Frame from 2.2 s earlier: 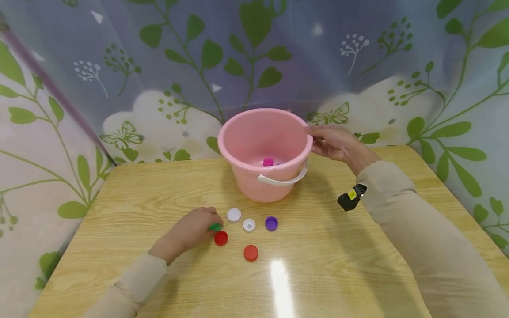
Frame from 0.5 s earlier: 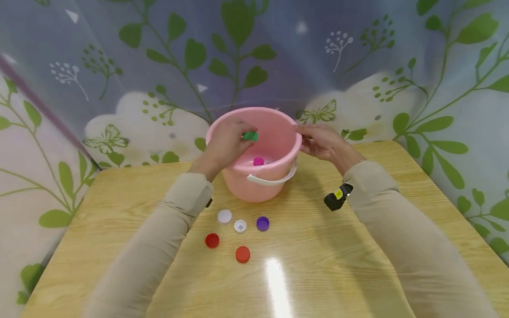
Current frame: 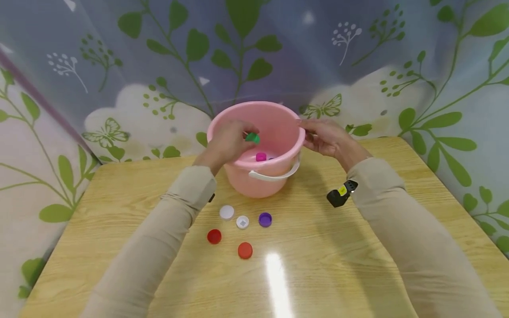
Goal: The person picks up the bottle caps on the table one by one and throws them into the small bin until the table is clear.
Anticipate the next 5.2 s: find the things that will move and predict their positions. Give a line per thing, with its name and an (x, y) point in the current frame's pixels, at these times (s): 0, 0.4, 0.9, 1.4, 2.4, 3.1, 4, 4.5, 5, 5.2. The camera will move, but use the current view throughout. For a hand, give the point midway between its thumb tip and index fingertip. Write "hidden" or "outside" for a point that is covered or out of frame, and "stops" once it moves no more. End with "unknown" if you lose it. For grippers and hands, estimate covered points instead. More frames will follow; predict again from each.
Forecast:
dark red bottle cap: (214, 236) (214, 236) (214, 236) (214, 236) (214, 236) (195, 198) (239, 131) (241, 136) (247, 156) hidden
left hand: (258, 140) (258, 135) (212, 112) (214, 188) (217, 236) (204, 196) (244, 131) (248, 138) (248, 136) (248, 133)

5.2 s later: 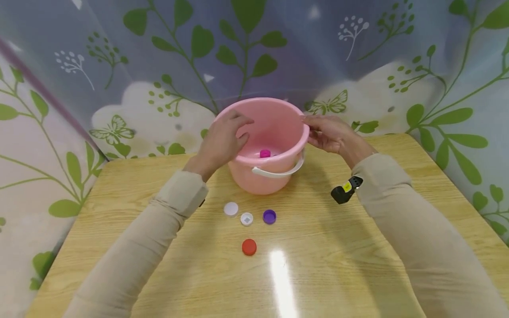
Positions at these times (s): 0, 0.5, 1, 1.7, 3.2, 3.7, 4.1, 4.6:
orange-red bottle cap: (249, 246) (249, 246) (249, 246) (251, 251) (227, 158) (237, 128) (242, 130) (248, 151)
left hand: (252, 130) (250, 130) (253, 206) (257, 247) (236, 162) (245, 131) (250, 131) (250, 132)

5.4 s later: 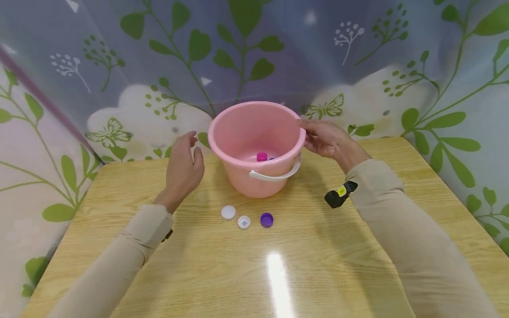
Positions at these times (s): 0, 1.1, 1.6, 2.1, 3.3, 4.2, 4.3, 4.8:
plain white bottle cap: (228, 212) (231, 216) (230, 215) (217, 200) (238, 126) hidden hidden hidden
left hand: (202, 141) (236, 214) (237, 214) (225, 196) (246, 127) (234, 115) (228, 112) (204, 152)

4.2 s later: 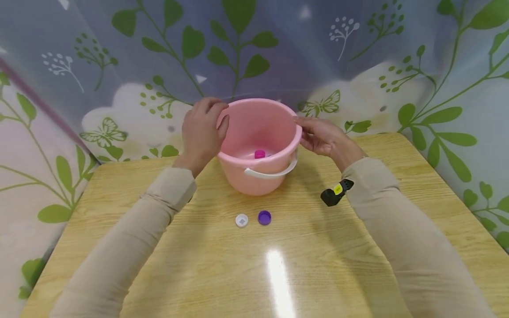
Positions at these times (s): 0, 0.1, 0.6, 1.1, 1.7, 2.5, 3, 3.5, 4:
white bottle cap with printed code: (242, 220) (242, 220) (242, 220) (242, 220) (242, 221) (235, 213) (218, 153) (238, 127) (248, 133)
left hand: (229, 113) (223, 110) (200, 151) (241, 209) (249, 220) (243, 212) (229, 158) (249, 130) (256, 135)

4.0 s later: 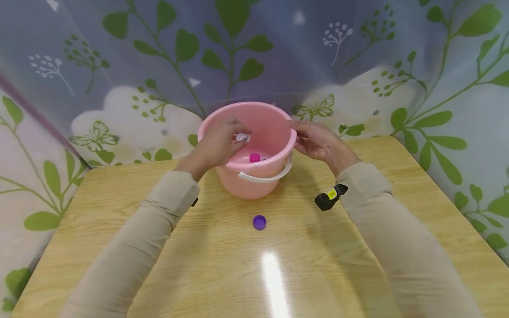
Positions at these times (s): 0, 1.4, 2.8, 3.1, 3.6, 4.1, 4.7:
purple bottle cap: (259, 222) (259, 222) hidden hidden (248, 195) (235, 128) (241, 134)
left hand: (251, 139) (250, 146) (260, 223) (260, 220) (253, 196) (244, 131) (250, 136)

